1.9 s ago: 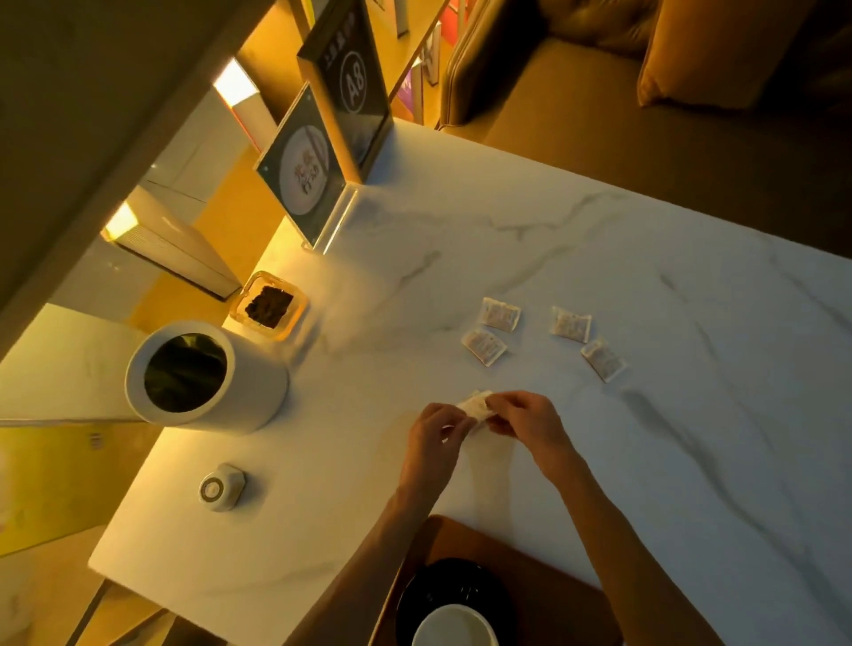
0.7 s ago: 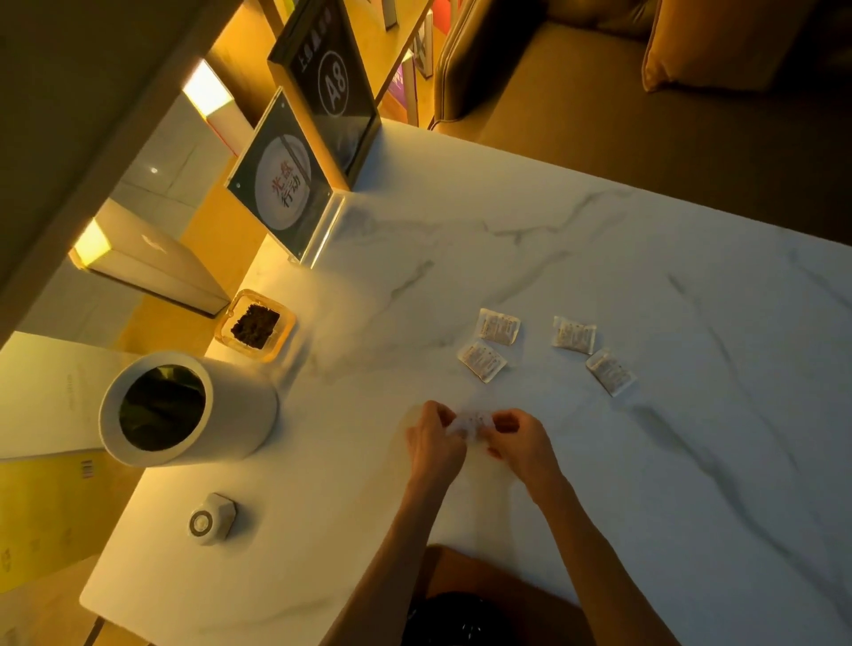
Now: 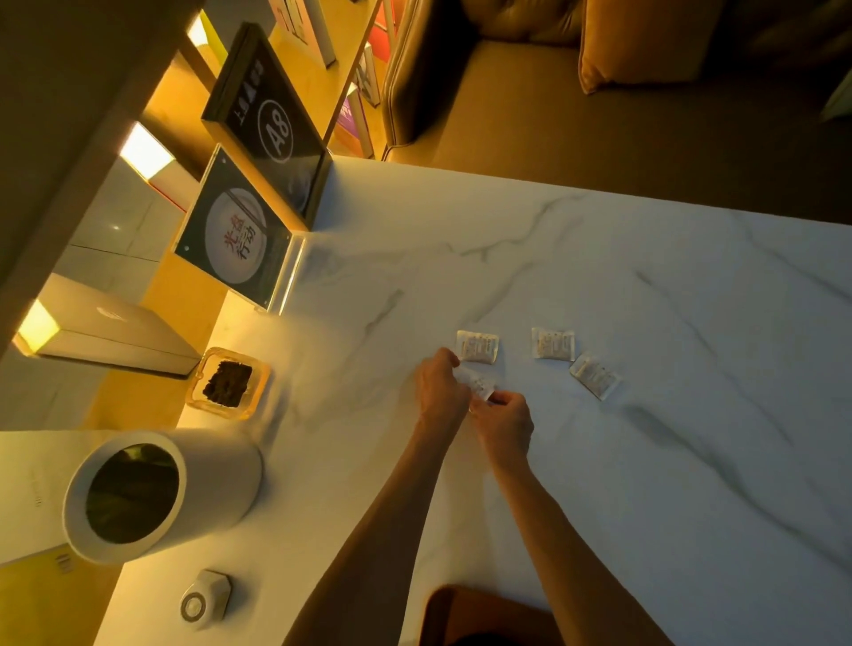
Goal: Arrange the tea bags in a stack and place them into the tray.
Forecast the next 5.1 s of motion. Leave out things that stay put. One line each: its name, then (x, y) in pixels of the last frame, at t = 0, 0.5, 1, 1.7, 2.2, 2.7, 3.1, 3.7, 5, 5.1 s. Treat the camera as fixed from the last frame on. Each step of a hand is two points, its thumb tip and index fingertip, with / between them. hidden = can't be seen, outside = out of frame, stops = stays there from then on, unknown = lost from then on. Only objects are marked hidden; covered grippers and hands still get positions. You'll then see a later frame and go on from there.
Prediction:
stack of tea bags: (473, 382) (469, 385) (483, 343) (564, 333) (614, 359) (633, 366) (650, 418) (669, 370) (636, 333) (632, 333)
tea bag sachet: (595, 377) (595, 377) (595, 377) hidden hidden (639, 416) hidden hidden hidden hidden
left hand: (460, 390)/(456, 367) (467, 392)/(458, 383) (471, 349)/(462, 342) (549, 336)/(543, 332) (615, 363)/(597, 346) (625, 366)/(621, 352) (635, 405)/(630, 385) (646, 366)/(661, 355) (619, 352)/(640, 307) (621, 360)/(639, 313)
right hand: (469, 391)/(489, 396) (475, 389)/(492, 388) (485, 344)/(511, 337) (573, 324)/(580, 337) (616, 366)/(633, 365) (653, 410)/(656, 414) (673, 429)/(673, 421) (671, 376)/(703, 348) (632, 346)/(660, 315) (624, 350)/(654, 321)

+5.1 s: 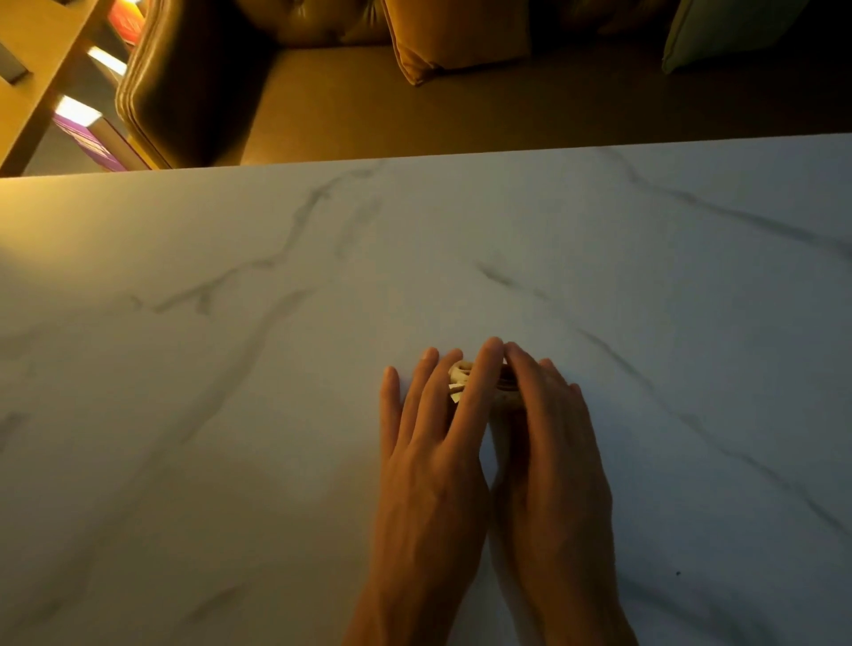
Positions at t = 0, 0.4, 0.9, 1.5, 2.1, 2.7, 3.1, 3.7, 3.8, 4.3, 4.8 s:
stack of tea bags: (490, 385) (482, 383) (489, 399) outside outside outside outside outside outside outside outside
left hand: (492, 438)/(485, 344) (475, 396)/(468, 344) (447, 407)/(459, 359) outside unknown
right hand: (486, 422)/(518, 353) (486, 421)/(517, 346) (511, 415)/(530, 368) outside unknown

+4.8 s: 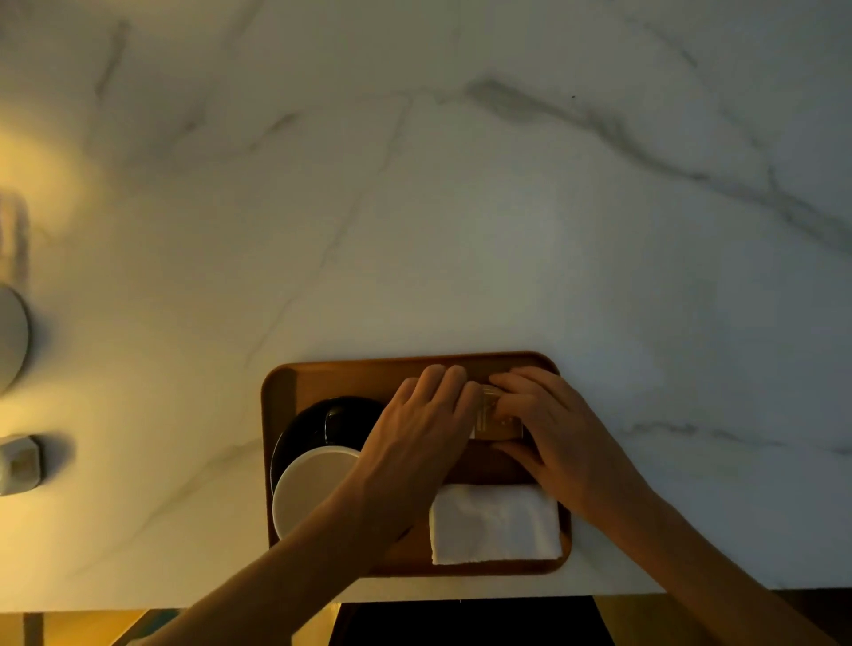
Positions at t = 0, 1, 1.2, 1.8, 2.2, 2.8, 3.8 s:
left hand: (455, 461)/(471, 407) (452, 453)/(470, 408) (452, 451)/(470, 407) (451, 445)/(468, 408) (463, 449)/(452, 401) (239, 452)/(282, 467) (243, 567)/(252, 527)
right hand: (496, 445)/(493, 399) (500, 447)/(496, 399) (499, 446)/(498, 392) (498, 444)/(503, 392) (519, 435)/(523, 374) (626, 423)/(572, 394) (607, 518)/(593, 466)

